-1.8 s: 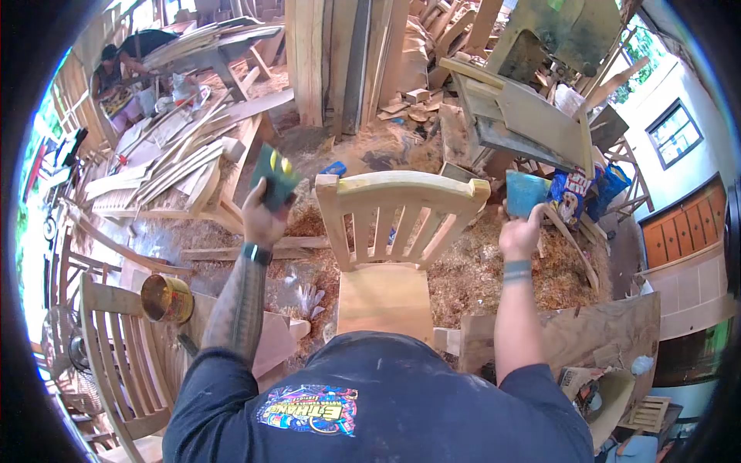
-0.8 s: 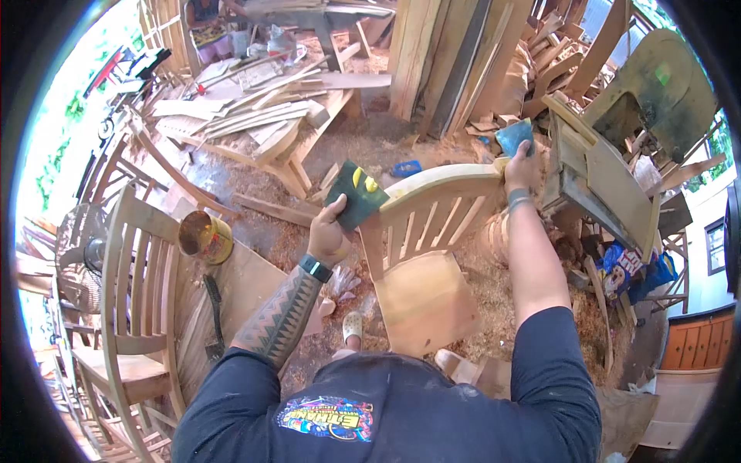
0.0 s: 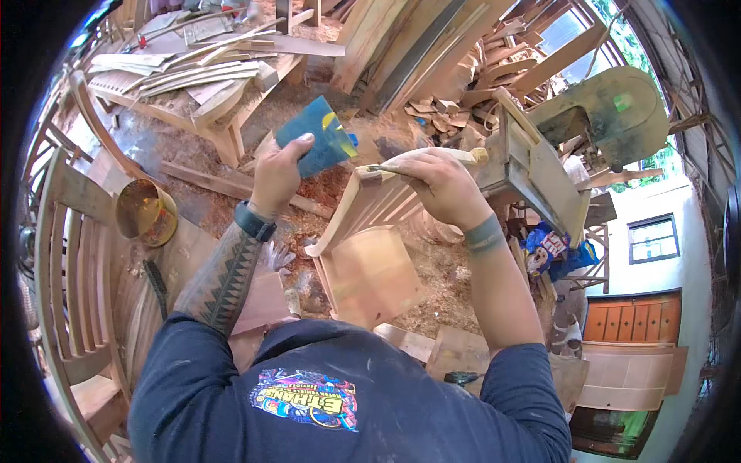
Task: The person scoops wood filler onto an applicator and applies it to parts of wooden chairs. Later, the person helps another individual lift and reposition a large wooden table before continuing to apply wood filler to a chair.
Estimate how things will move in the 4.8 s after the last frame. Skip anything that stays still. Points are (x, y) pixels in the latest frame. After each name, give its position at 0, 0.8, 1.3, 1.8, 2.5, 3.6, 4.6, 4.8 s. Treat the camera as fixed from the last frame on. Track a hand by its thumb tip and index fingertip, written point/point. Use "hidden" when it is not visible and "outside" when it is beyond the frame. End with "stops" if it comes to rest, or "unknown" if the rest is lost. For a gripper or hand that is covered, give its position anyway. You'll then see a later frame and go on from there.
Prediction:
wide blue metal scraper with yellow filler: (316, 138) (285, 160) (309, 174) (307, 176) (316, 189) (319, 191) (352, 201) (341, 189)
small blue filler applicator blade: (384, 169) (381, 195) (383, 198) (394, 192) (388, 180) (412, 181) (441, 182) (490, 163)
left hand: (309, 141)/(315, 141) (274, 162)/(284, 165) (292, 178)/(298, 178) (293, 178)/(300, 183) (305, 188)/(312, 190) (309, 193)/(319, 191) (338, 195)/(351, 193) (326, 187)/(340, 187)
right hand: (408, 181)/(392, 169) (392, 202)/(374, 184) (388, 222)/(378, 199) (395, 220)/(386, 193) (404, 189)/(389, 174) (410, 175)/(404, 166) (453, 185)/(452, 171) (492, 166)/(493, 158)

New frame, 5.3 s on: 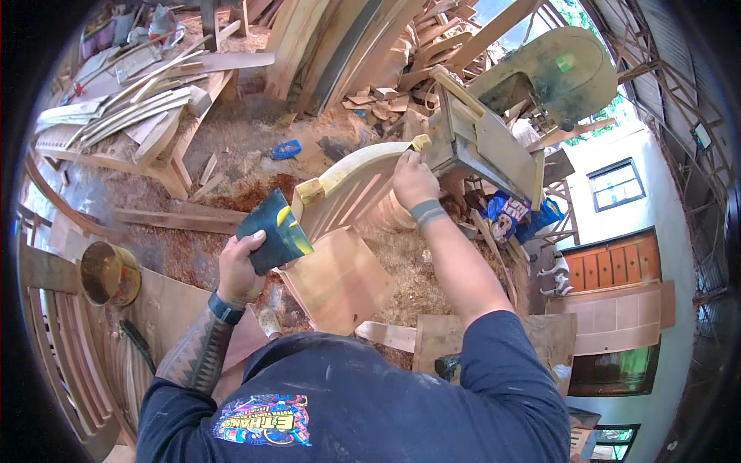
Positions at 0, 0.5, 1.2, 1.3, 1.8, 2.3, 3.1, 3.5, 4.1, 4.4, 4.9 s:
wide blue metal scraper with yellow filler: (274, 233) (269, 232) (255, 236) (255, 236) (261, 235) (258, 240) (256, 243) (259, 239) (252, 243) (256, 243) (262, 243)
small blue filler applicator blade: (411, 148) (421, 143) (420, 137) (417, 138) (397, 137) (400, 160) (393, 145) (368, 160) (419, 149) (407, 156) (419, 155)
left hand: (257, 231)/(269, 225) (252, 233)/(264, 223) (238, 238)/(249, 231) (238, 237)/(249, 230) (244, 236)/(255, 228) (240, 240)/(251, 236) (239, 246)/(247, 240) (240, 239)/(250, 233) (237, 245)/(246, 238) (240, 243)/(249, 238) (249, 246)/(257, 239)
right hand: (404, 169)/(407, 161) (425, 150)/(418, 144) (425, 142)/(423, 142) (422, 144)/(421, 143) (398, 140)/(386, 132) (416, 167)/(402, 153) (398, 156)/(391, 148) (377, 169)/(361, 157) (422, 161)/(417, 148) (400, 172)/(404, 155) (421, 164)/(418, 150)

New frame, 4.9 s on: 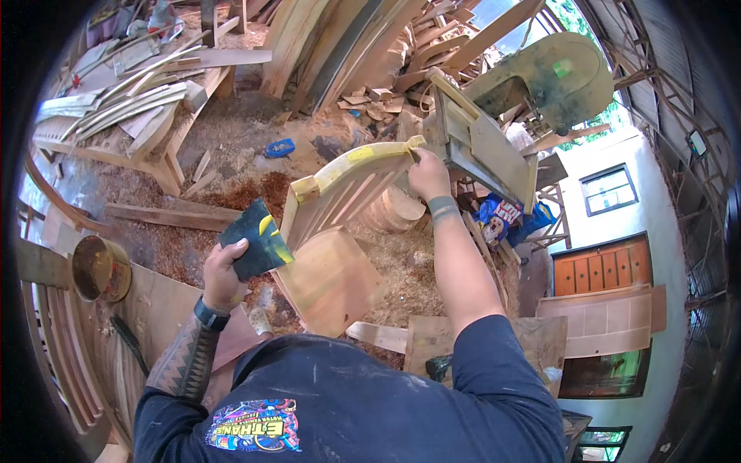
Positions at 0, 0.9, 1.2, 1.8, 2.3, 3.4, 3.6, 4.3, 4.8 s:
wide blue metal scraper with yellow filler: (256, 240) (249, 252) (235, 258) (260, 244) (258, 249) (260, 248) stops
small blue filler applicator blade: (415, 155) (385, 143) (373, 138) (393, 160) (343, 171) (344, 166) (325, 183) (341, 182) (331, 188)
left hand: (242, 243)/(250, 236) (233, 256)/(243, 242) (219, 262)/(229, 249) (246, 249)/(256, 235) stops
right hand: (416, 164)/(413, 150) (411, 129)/(410, 125) (388, 143)/(374, 139) (401, 171)/(389, 158) (360, 176)/(346, 170) (355, 169)/(342, 162) (348, 187)/(330, 179) (362, 184)/(342, 173) (353, 187)/(332, 181)

